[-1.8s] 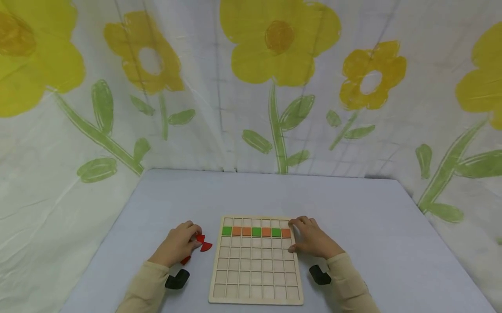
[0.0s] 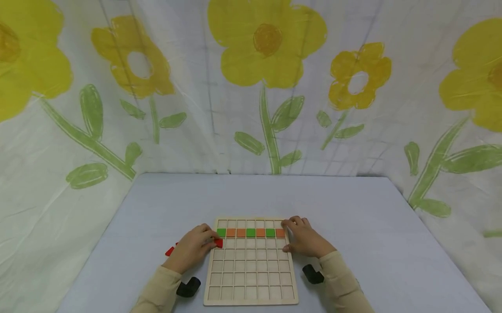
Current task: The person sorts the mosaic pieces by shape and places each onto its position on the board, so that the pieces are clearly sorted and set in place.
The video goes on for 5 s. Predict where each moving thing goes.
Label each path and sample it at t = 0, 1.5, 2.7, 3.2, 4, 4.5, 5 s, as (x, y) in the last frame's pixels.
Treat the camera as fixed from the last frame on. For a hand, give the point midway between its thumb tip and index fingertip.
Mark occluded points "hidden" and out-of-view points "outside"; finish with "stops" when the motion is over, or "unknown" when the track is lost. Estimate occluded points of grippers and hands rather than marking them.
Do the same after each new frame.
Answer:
red quarter-circle piece: hidden (202, 251) (229, 244) stops
left hand: (215, 243) (197, 252) (227, 244) (228, 240) (197, 241) (180, 246) (184, 245)

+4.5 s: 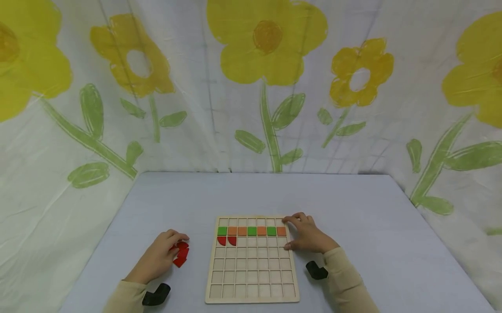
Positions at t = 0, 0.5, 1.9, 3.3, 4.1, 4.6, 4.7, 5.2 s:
red quarter-circle piece: (182, 246) (183, 243) (191, 240) (240, 242) stops
left hand: (181, 245) (185, 244) (194, 242) (240, 245) (239, 241) (232, 240) (224, 238) (186, 246)

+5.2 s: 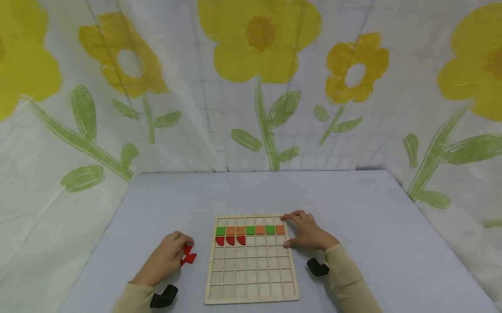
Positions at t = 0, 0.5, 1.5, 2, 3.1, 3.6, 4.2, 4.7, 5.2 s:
red quarter-circle piece: (187, 249) (189, 247) (238, 242) (250, 242) stops
left hand: (183, 248) (189, 250) (237, 245) (251, 244) (246, 238) (201, 244) (176, 267) (182, 268) (184, 272)

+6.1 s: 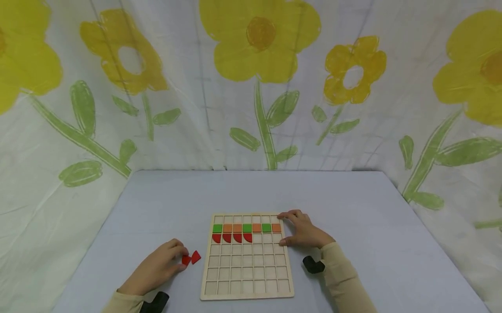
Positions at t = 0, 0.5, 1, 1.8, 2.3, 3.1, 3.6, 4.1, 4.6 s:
red quarter-circle piece: (186, 260) (188, 258) (228, 237) (257, 238) stops
red quarter-circle piece: (195, 257) (195, 257) (195, 257) (195, 257) (195, 257) (197, 256) (199, 255) (199, 255) (220, 239)
left hand: (184, 264) (189, 262) (231, 241) (258, 236) (256, 235) (207, 247) (199, 259) (198, 258) (220, 243)

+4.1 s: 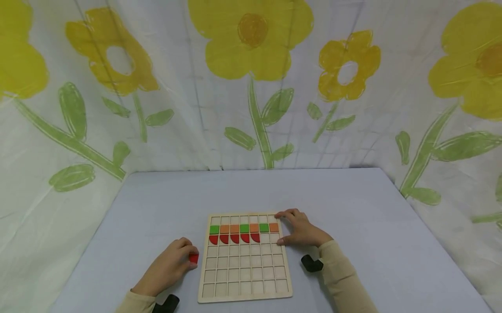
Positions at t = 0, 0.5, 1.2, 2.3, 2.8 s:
red quarter-circle piece: (194, 258) (215, 241) (260, 236) (265, 237) (266, 236)
left hand: (195, 261) (216, 244) (261, 237) stops

